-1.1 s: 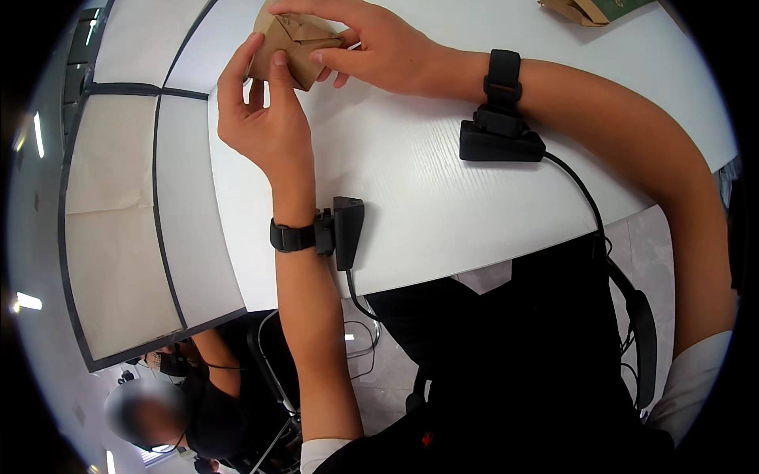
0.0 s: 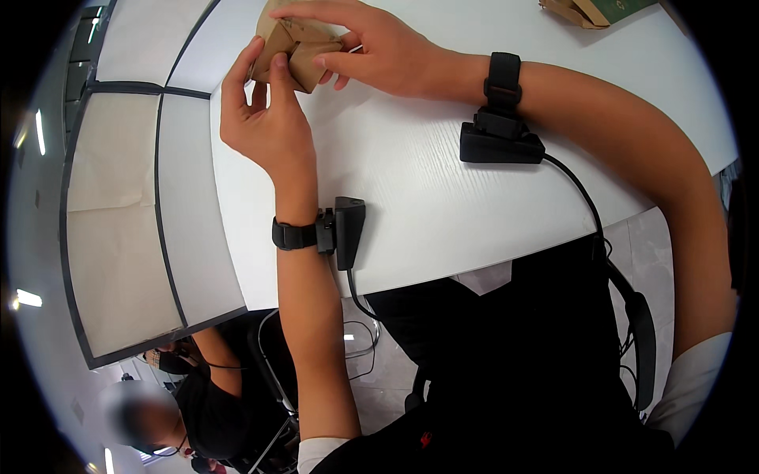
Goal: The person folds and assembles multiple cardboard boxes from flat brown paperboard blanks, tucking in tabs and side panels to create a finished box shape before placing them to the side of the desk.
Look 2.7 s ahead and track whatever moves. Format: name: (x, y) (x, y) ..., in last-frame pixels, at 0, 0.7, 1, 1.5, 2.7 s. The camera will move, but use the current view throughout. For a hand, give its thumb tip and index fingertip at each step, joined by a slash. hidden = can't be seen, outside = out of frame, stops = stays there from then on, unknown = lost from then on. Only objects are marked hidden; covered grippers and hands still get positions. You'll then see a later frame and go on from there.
brown cardboard box: (292, 47) (306, 37) (307, 28) (286, 36) (203, 79)
left hand: (277, 56)/(260, 41) (322, 68)/(269, 20) (330, 65)/(266, 12) (327, 66)/(254, 35) (245, 107)/(167, 117)
right hand: (323, 56)/(272, 21) (327, 52)/outside (331, 55)/outside (327, 57)/(299, 4) (347, 36)/(331, 9)

